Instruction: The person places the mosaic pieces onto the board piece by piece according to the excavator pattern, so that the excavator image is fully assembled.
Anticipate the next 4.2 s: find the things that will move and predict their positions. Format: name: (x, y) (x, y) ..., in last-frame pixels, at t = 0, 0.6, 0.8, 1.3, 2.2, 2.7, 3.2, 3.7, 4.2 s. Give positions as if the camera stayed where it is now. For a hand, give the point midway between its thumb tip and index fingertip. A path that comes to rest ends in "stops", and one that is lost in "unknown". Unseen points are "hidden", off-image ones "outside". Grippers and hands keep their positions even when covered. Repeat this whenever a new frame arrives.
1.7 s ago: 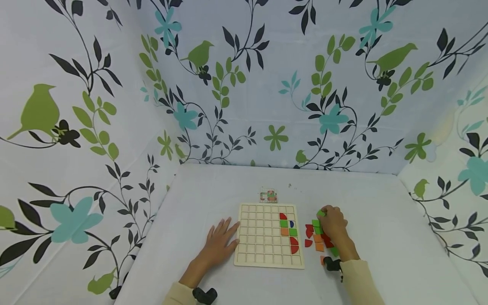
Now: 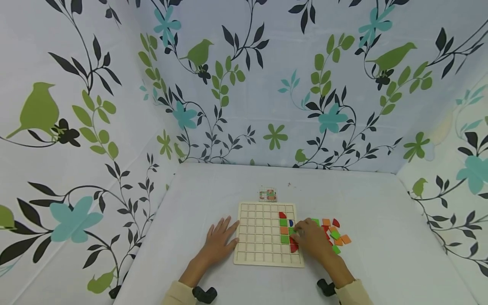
green square tile: (316, 221) (313, 220) (310, 218) (309, 219) (286, 249) stops
right hand: (289, 233) (307, 219) (305, 217) (303, 217) (279, 250) (280, 250) (301, 234) (318, 223) (318, 224)

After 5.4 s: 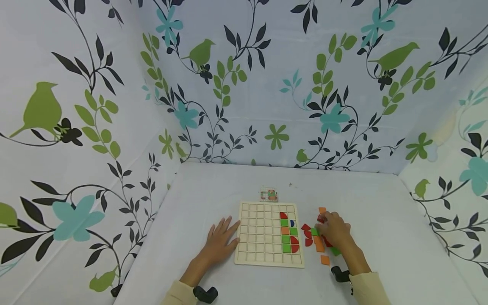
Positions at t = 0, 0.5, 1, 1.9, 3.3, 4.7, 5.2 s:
green square tile: (315, 231) (315, 225) (312, 220) (274, 216) stops
red quarter-circle tile: (321, 218) (321, 218) (321, 218) (321, 218) hidden (310, 209) (284, 209)
right hand: (313, 223) (310, 224) (306, 219) (268, 215) (302, 211) (305, 210) (280, 210)

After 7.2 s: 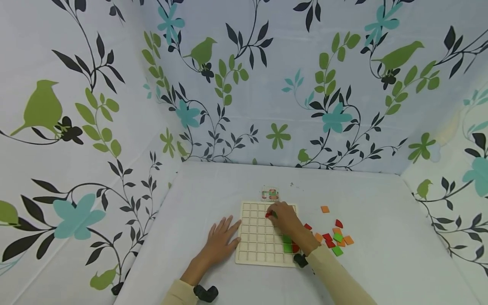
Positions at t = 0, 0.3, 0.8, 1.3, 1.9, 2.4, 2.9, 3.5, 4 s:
right hand: (263, 215) (262, 215) (263, 215) (262, 216) (262, 216) (262, 216) (264, 216) (264, 217) (303, 202)

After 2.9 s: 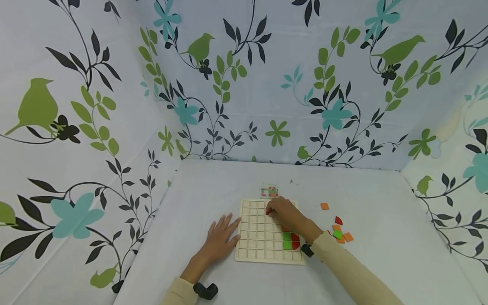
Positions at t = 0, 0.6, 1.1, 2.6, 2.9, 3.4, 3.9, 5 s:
orange square tile: (325, 206) (325, 206) hidden (303, 206) (301, 202) (270, 219) stops
right hand: (264, 213) (263, 215) (302, 199) (297, 205) (293, 202) (265, 217) (262, 221) (285, 218)

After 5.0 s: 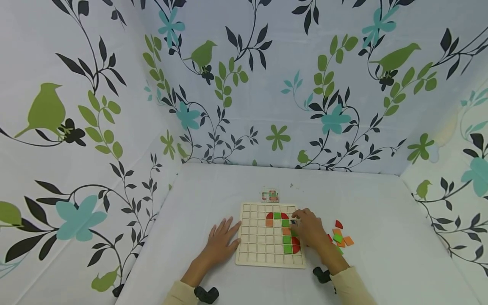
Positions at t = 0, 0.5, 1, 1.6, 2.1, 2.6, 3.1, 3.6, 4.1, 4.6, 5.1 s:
red quarter-circle tile: hidden (308, 227) (311, 222) (313, 222) (313, 221) (307, 215) (281, 221) stops
right hand: (286, 221) (302, 229) (303, 222) (305, 221) (306, 223) (299, 215) (275, 221) (272, 225) (275, 226) (319, 219) (328, 223)

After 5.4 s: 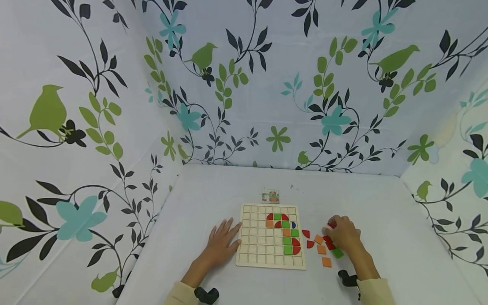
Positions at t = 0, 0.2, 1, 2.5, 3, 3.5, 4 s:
red quarter-circle tile: (326, 239) (326, 238) (326, 237) (320, 229) stops
right hand: (321, 227) (312, 234) (317, 239) (321, 237) (326, 234) (334, 230) (331, 231)

